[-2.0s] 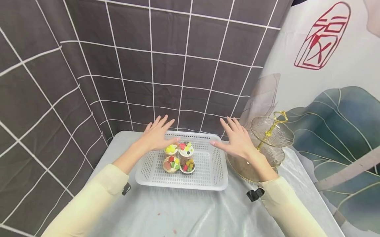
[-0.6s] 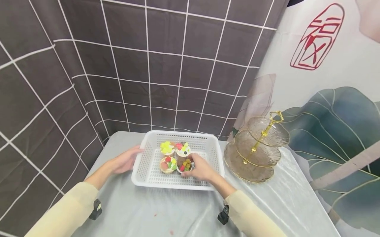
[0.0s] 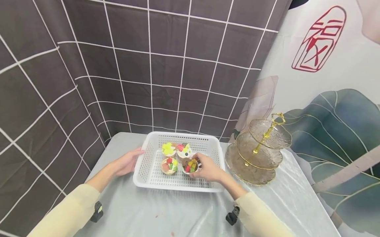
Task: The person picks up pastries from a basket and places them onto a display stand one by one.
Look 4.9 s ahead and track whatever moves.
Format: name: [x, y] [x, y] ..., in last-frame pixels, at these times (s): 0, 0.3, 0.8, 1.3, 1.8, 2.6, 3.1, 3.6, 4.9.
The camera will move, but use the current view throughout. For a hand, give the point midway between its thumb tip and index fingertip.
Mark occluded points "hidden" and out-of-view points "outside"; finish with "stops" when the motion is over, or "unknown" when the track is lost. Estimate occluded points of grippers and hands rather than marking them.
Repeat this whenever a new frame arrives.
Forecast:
chocolate fruit cupcake: [191, 167] [229, 155] [288, 136] stops
right hand: [194, 168] [232, 157] [294, 139] [290, 137] [293, 137] [290, 137] [300, 124] [254, 130] [168, 162]

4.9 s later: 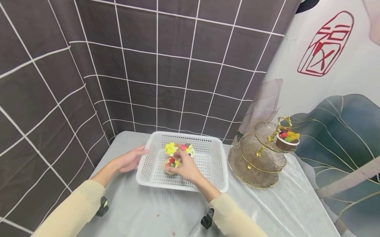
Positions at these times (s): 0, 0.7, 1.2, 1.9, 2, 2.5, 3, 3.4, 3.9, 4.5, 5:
cream cupcake with mixed fruit: [172, 165] [172, 166] [171, 168] [229, 144] [239, 141] [266, 137] [271, 135] stops
right hand: [171, 162] [172, 167] [171, 170] [231, 146] [241, 143] [269, 136] [275, 135] [276, 134] [275, 134] [275, 136] [278, 136]

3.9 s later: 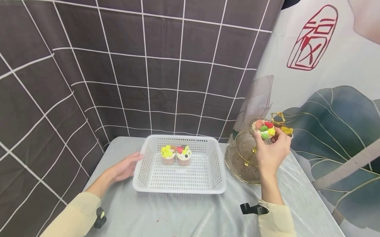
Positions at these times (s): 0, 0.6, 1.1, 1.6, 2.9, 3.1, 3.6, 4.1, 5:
right hand: [269, 130] [269, 132] [272, 132] [271, 131] [273, 133] [255, 132] [206, 144] [187, 146] [185, 153]

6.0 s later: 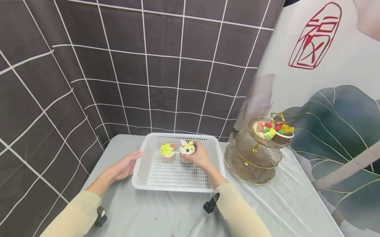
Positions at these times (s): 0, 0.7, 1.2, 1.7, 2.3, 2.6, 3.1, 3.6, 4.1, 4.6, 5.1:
pink cupcake with strawberry and blueberry: [187, 151] [207, 145] [234, 152] [249, 156] [252, 151] [252, 149] [248, 145] stops
right hand: [189, 150] [208, 146] [238, 153] [253, 155] [257, 150] [256, 147] [252, 145] [251, 147] [251, 147] [253, 148] [256, 153]

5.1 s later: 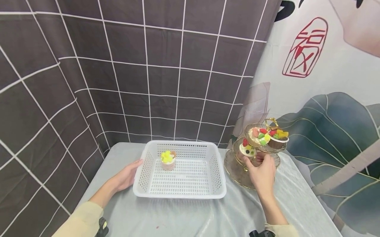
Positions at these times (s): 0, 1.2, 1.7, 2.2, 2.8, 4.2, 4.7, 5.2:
pink cupcake with yellow topping: [168, 160] [168, 160] [168, 160] [168, 160] [168, 160] [158, 168] [157, 174] [165, 167]
right hand: [254, 157] [195, 156] [183, 159] [179, 153] [175, 159] [160, 169] [159, 177] [166, 168]

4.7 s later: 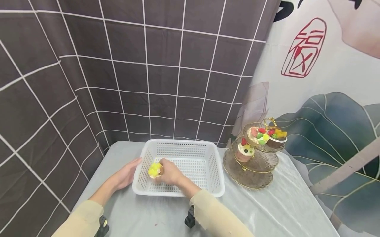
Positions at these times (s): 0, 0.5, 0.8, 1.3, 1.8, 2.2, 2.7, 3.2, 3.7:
pink cupcake with yellow topping: [156, 172] [164, 166] [181, 156] [211, 154] [240, 158] [255, 162] [263, 162] [265, 158] [265, 157]
right hand: [158, 175] [165, 166] [182, 157] [214, 155] [245, 158] [260, 161] [268, 160] [269, 156] [270, 154]

